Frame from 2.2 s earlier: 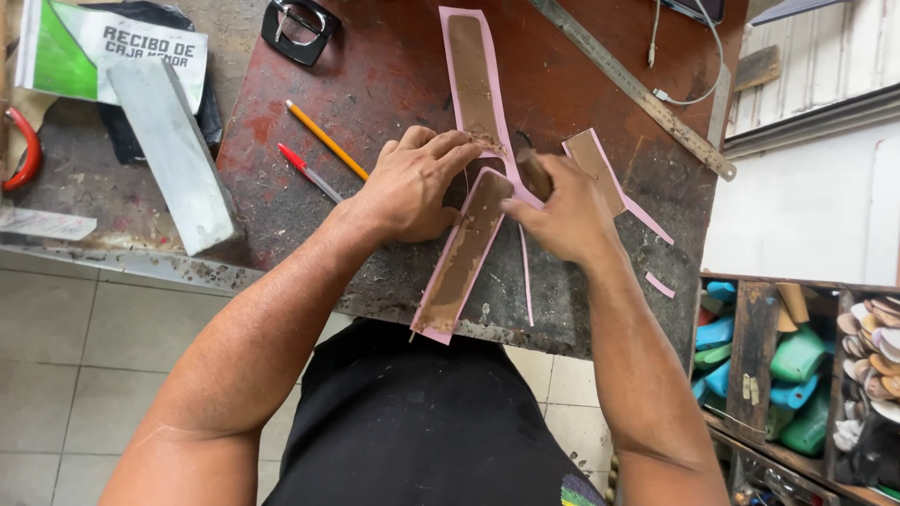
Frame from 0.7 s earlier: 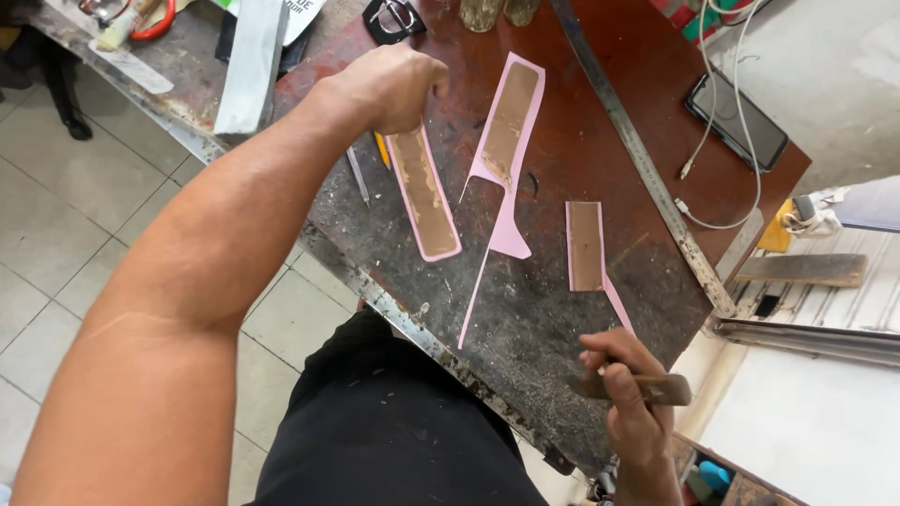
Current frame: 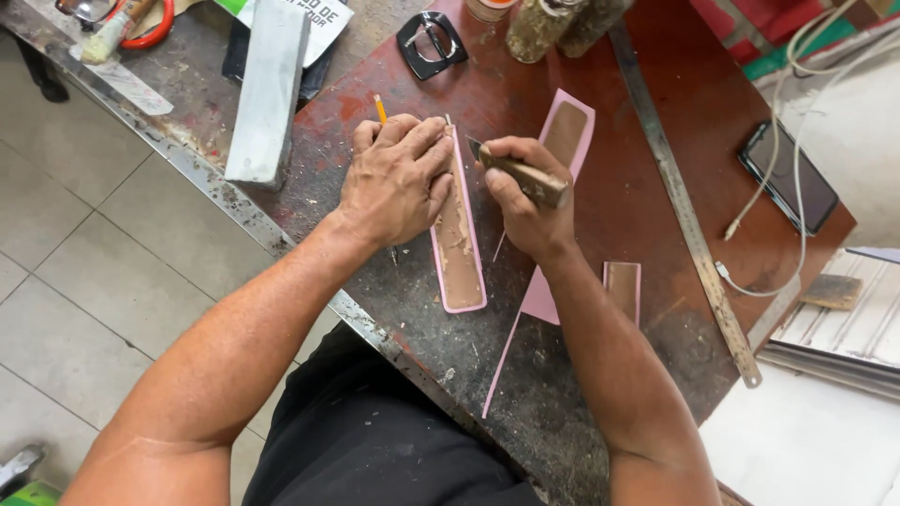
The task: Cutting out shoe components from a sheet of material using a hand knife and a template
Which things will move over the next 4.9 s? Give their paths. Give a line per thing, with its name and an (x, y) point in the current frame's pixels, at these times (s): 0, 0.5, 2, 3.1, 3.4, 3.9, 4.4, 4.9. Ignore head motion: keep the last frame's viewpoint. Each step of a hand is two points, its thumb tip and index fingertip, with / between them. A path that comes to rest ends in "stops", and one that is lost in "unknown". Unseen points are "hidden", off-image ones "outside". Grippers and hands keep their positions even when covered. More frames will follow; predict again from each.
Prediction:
wooden-handled knife: (517, 171) (512, 166) (502, 205) (509, 249) (507, 260) (511, 287) (514, 318) (507, 327)
left hand: (448, 176)/(452, 142) (448, 176)/(451, 144) (454, 166)/(444, 155) (459, 192)/(448, 143) (471, 204)/(453, 128) (478, 226)/(450, 130) (445, 197)/(461, 128) (439, 186)/(445, 136)
right hand: (486, 165)/(488, 145) (485, 157)/(487, 145) (477, 196)/(480, 176) (483, 238)/(488, 219) (485, 254)/(487, 233) (485, 279)/(489, 257) (489, 309)/(493, 292) (485, 308)/(488, 302)

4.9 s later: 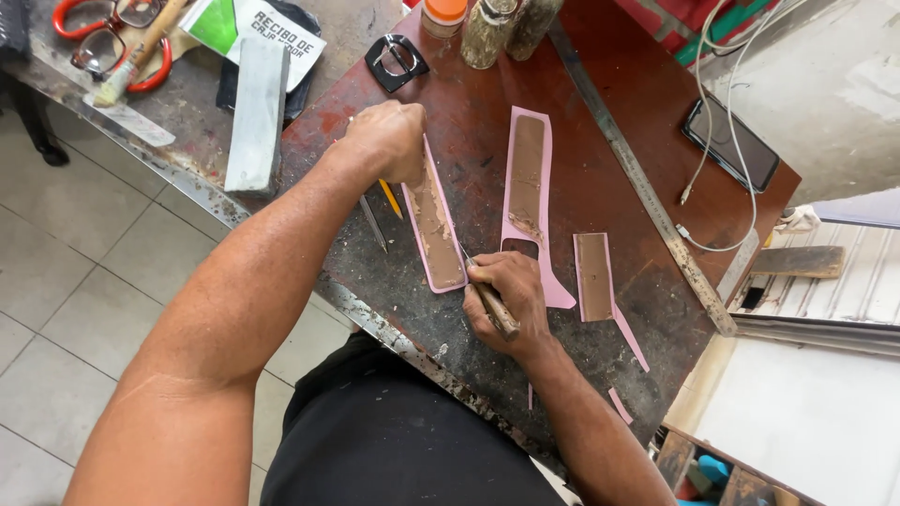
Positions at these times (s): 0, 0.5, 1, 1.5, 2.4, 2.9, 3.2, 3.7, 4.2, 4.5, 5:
wooden-handled knife: (489, 298) (484, 280) (550, 240) (495, 251) (510, 165) (482, 129) (482, 129) (475, 145) (480, 178) (481, 192) (483, 186)
rectangular pink strip with worn brown template: (430, 211) (430, 208) (405, 224) (419, 254) (434, 193) stops
left hand: (416, 185)/(418, 141) (420, 179)/(424, 147) (391, 196)/(406, 140) (433, 258)/(435, 193) (440, 158)/(436, 136) (442, 146)/(439, 115) (440, 146)/(439, 115) (440, 143)/(439, 116) (444, 154)/(439, 114) stops
right hand: (467, 284)/(469, 276) (459, 269)/(463, 259) (512, 212)/(509, 217) (437, 265)/(459, 258) (488, 172)/(493, 156) (464, 129)/(468, 115) (463, 129)/(467, 116) (456, 143)/(464, 132) (459, 174)/(469, 161) (458, 189)/(472, 176) (462, 182)/(472, 173)

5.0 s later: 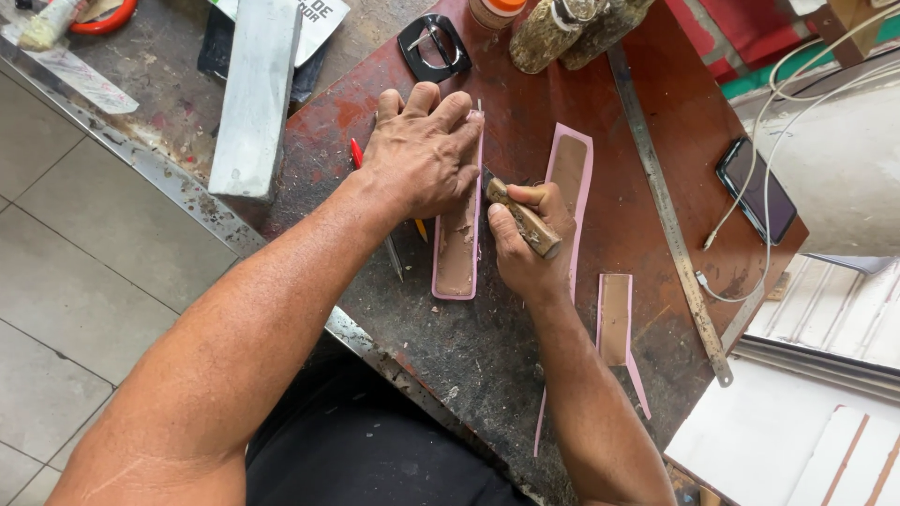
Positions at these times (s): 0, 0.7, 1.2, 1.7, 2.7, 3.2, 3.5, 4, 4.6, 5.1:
wooden-handled knife: (520, 215) (511, 244) (508, 273) (501, 280) (545, 262) (537, 230) (554, 259) (543, 355) (505, 337) (494, 340)
rectangular pink strip with worn brown template: (458, 208) (459, 209) (459, 209) (453, 204) (435, 185) (400, 189) (425, 281) (425, 338) stops
left hand: (478, 169)/(476, 121) (482, 176)/(478, 114) (484, 179)/(478, 114) (465, 187)/(486, 112) (401, 106)/(384, 86) (323, 150)/(316, 106) (351, 297)/(370, 260) (373, 380)/(382, 336) stops
right hand: (498, 207)/(510, 199) (488, 233)/(502, 219) (486, 262)/(500, 248) (481, 271)/(494, 254) (494, 266)/(503, 241) (492, 233)/(500, 204) (515, 264)/(525, 236) (508, 356)/(522, 342) (466, 343)/(480, 326) (462, 349)/(455, 343)

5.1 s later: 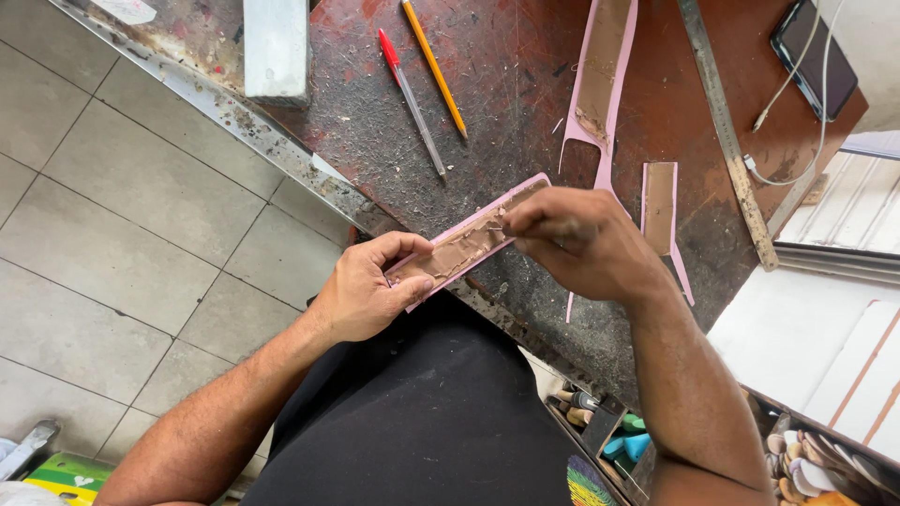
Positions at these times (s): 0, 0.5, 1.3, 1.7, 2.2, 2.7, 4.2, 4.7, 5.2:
wooden-handled knife: (551, 228) (542, 183) (612, 305) (612, 305) (616, 306) (604, 316) (574, 259) (622, 332) (589, 326)
rectangular pink strip with worn brown template: (470, 240) (467, 241) (492, 234) (513, 241) (517, 243) (517, 244) (492, 262) (349, 139) outside
left hand: (429, 283)/(431, 249) (428, 276)/(428, 238) (485, 247)/(495, 235) (505, 263)/(519, 247) (501, 260)/(512, 246) (500, 259)/(521, 243) (494, 277)/(516, 240) (343, 182)/(352, 135) outside
right hand: (517, 241)/(512, 234) (507, 214)/(509, 200) (569, 289)/(586, 281) (569, 283)/(588, 278) (571, 288)/(590, 283) (560, 285)/(571, 281) (523, 260)/(556, 244) (597, 328)/(599, 313) (561, 323)/(582, 307)

